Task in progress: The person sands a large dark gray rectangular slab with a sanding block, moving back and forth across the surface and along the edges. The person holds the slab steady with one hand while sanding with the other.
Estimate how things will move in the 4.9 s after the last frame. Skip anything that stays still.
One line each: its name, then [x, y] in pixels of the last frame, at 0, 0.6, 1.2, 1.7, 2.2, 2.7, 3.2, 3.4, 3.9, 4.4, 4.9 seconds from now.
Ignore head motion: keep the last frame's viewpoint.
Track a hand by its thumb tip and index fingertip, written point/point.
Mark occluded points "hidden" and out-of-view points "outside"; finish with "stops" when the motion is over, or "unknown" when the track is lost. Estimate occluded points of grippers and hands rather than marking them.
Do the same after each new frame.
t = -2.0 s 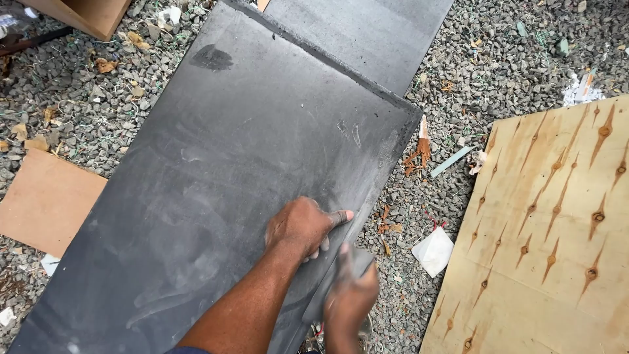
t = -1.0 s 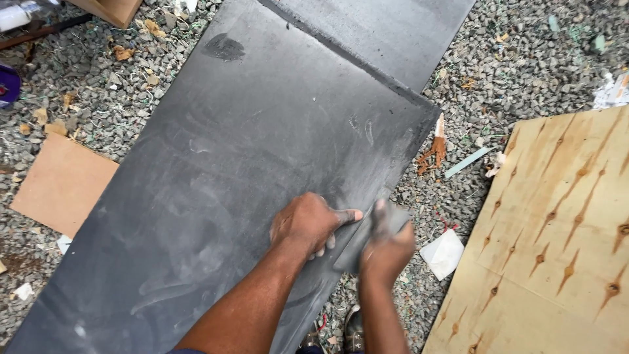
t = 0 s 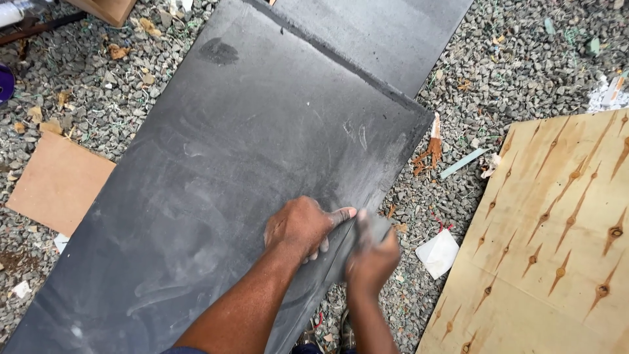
gray sandpaper sheet: [360, 244] [336, 276] [360, 233] [344, 261] [377, 226] [408, 194] [390, 228] [402, 238] [382, 259] [375, 250] [393, 234]
left hand: [358, 205]/[325, 248] [351, 202]/[325, 251] [352, 207]/[323, 249] [347, 196]/[324, 248] [347, 191]/[327, 247] [356, 205]/[327, 245] [348, 210]/[325, 253] [347, 205]/[325, 253] [348, 224]/[326, 251] [349, 222]/[328, 252] [355, 211]/[329, 250]
right hand: [363, 212]/[360, 233] [344, 245]/[338, 259] [373, 209]/[370, 216] [344, 233]/[351, 250] [361, 192]/[371, 215] [405, 170]/[410, 177] [393, 212]/[394, 204] [385, 210]/[393, 191] [365, 235]/[366, 243] [351, 239]/[360, 247] [370, 213]/[380, 223]

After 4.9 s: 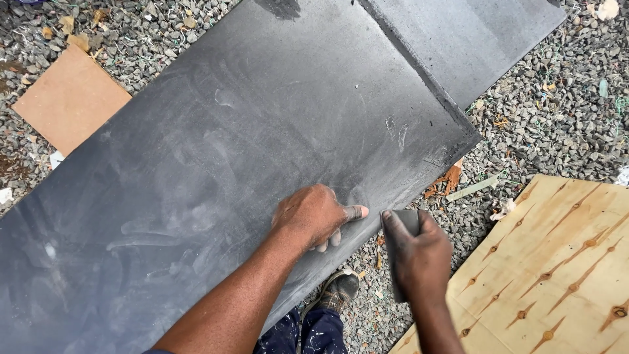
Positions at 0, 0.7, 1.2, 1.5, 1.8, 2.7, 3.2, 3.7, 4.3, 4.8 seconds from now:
gray sandpaper sheet: [403, 246] [382, 262] [420, 234] [424, 224] [433, 216] [403, 195] [403, 147] [380, 170] [387, 156] [392, 117]
left hand: [371, 211]/[334, 243] [392, 195]/[361, 217] [403, 179]/[375, 214] [406, 177]/[376, 211] [404, 180]/[374, 215] [381, 155]/[370, 205] [340, 139]/[329, 116] [332, 139]/[334, 109] [333, 141]/[333, 108] [334, 136]/[336, 107]
right hand: [386, 217]/[392, 231] [366, 239]/[379, 253] [405, 198]/[411, 216] [416, 189]/[421, 208] [422, 184]/[425, 199] [399, 167]/[414, 181] [388, 131]/[423, 119] [351, 208]/[372, 173] [368, 188]/[397, 155] [374, 139]/[409, 105]

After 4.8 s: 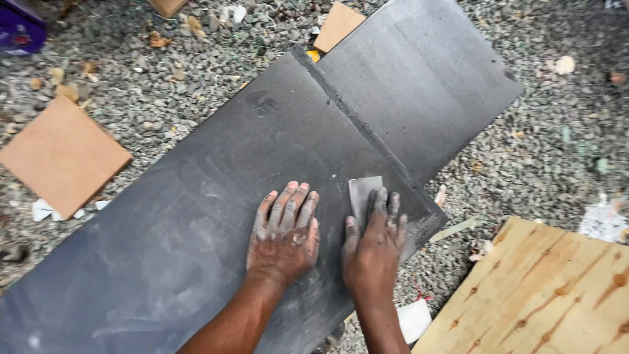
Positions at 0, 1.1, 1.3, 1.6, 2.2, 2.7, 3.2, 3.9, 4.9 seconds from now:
gray sandpaper sheet: [367, 202] [364, 241] [364, 242] [369, 247] [355, 246] [367, 243] [428, 221] [374, 258] [360, 246]
left hand: [314, 219]/[315, 193] [326, 227]/[311, 193] [328, 225]/[314, 191] [327, 225]/[313, 192] [320, 219]/[314, 192] stops
right hand: [351, 221]/[382, 191] [346, 270]/[373, 236] [358, 271]/[372, 239] [396, 250]/[397, 228] [325, 263]/[375, 221] [365, 238]/[423, 218] [418, 220]/[431, 212] [362, 292]/[374, 247] [334, 256]/[367, 221]

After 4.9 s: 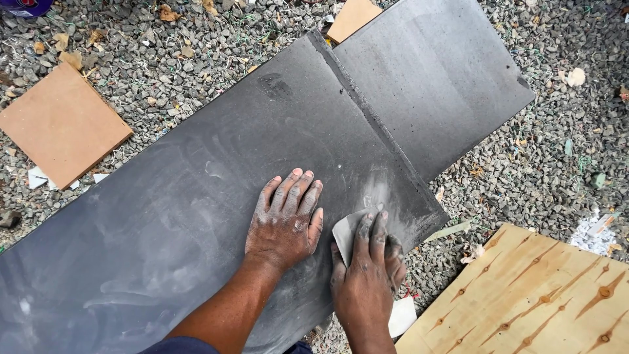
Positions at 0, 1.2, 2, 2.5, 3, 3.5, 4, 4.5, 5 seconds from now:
gray sandpaper sheet: [360, 239] [373, 210] [360, 249] [356, 219] [350, 223] [350, 229] [345, 236] [342, 252] [350, 212]
right hand: [333, 246]/[368, 215] [355, 226]/[379, 204] [346, 280]/[381, 234] [348, 256]/[347, 201] [348, 259]/[360, 208] [355, 274]/[383, 218] [353, 272]/[352, 222] [339, 276]/[374, 234] [342, 244]/[384, 200]

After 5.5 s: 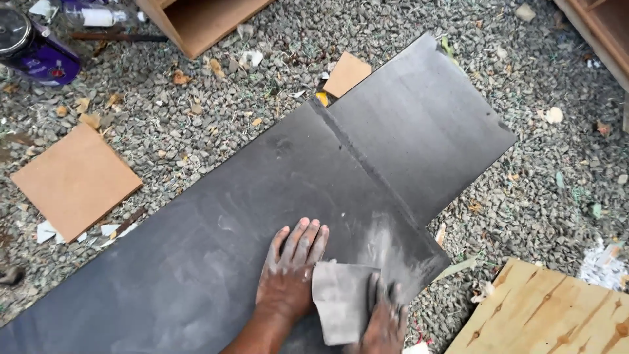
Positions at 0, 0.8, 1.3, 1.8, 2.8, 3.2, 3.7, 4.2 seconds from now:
gray sandpaper sheet: [344, 298] [349, 266] [356, 271] [358, 287] [345, 252] [345, 231] [343, 239] [356, 242]
right hand: [340, 328]/[379, 279] [357, 297]/[384, 255] [360, 308]/[392, 255] [352, 340]/[396, 277] [352, 302]/[376, 265] [356, 285]/[382, 253] [321, 289]/[347, 234] [345, 295]/[358, 237]

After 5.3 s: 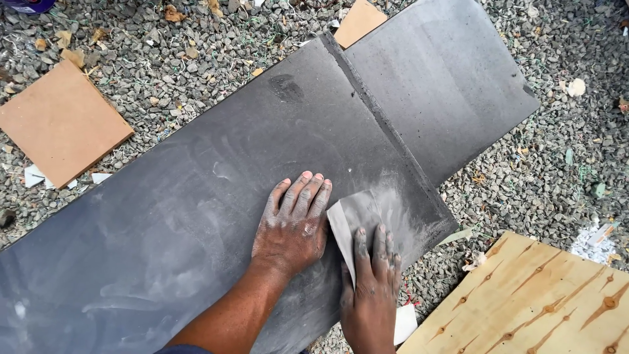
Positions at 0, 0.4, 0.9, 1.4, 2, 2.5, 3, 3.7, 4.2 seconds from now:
gray sandpaper sheet: [356, 228] [362, 233] [351, 230] [354, 193] [358, 189] [366, 217] [352, 191] [356, 201] [342, 226]
left hand: [321, 212]/[329, 183] [327, 212]/[327, 182] [324, 220]/[328, 182] [329, 214]/[318, 173] [330, 213]/[319, 173] [331, 214]/[321, 174] [330, 215]/[320, 175] [331, 214]/[319, 172] [323, 215]/[305, 170]
right hand: [350, 274]/[359, 230] [365, 285]/[369, 238] [358, 288]/[360, 238] [352, 240]/[371, 199] [351, 242]/[377, 204] [358, 257]/[378, 227] [359, 253]/[377, 195] [364, 232]/[394, 200] [362, 285]/[383, 221]

